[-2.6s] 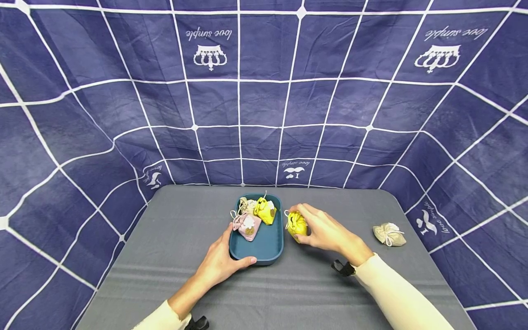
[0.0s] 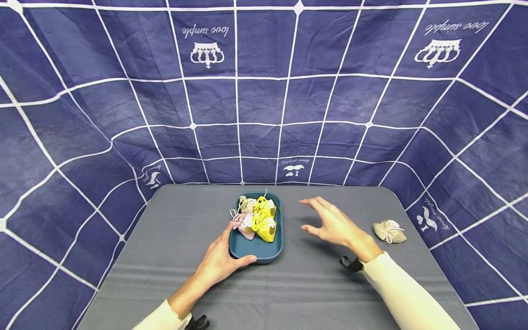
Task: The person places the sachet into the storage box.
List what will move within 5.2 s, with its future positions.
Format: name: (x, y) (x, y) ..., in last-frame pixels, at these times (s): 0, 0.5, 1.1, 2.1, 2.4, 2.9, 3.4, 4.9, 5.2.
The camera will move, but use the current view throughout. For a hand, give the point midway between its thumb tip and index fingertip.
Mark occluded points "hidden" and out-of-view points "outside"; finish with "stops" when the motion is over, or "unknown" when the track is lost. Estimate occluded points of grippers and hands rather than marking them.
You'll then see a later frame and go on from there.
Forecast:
beige drawstring sachet: (389, 232) (389, 232) (389, 232) (386, 233) (384, 233) (382, 232) (372, 230) (317, 231) (307, 231)
right hand: (300, 217) (339, 222) (371, 225) (383, 237) (380, 237) (374, 231) (362, 227) (306, 230) (297, 230)

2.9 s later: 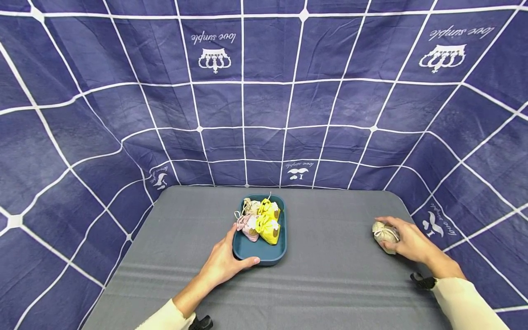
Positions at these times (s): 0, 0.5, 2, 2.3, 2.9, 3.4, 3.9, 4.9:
beige drawstring sachet: (385, 236) (375, 232) (320, 233) (310, 232) (289, 232) (272, 233) (253, 233) (244, 243)
right hand: (378, 235) (367, 231) (310, 232) (300, 232) (279, 233) (261, 232) (241, 234) (235, 238)

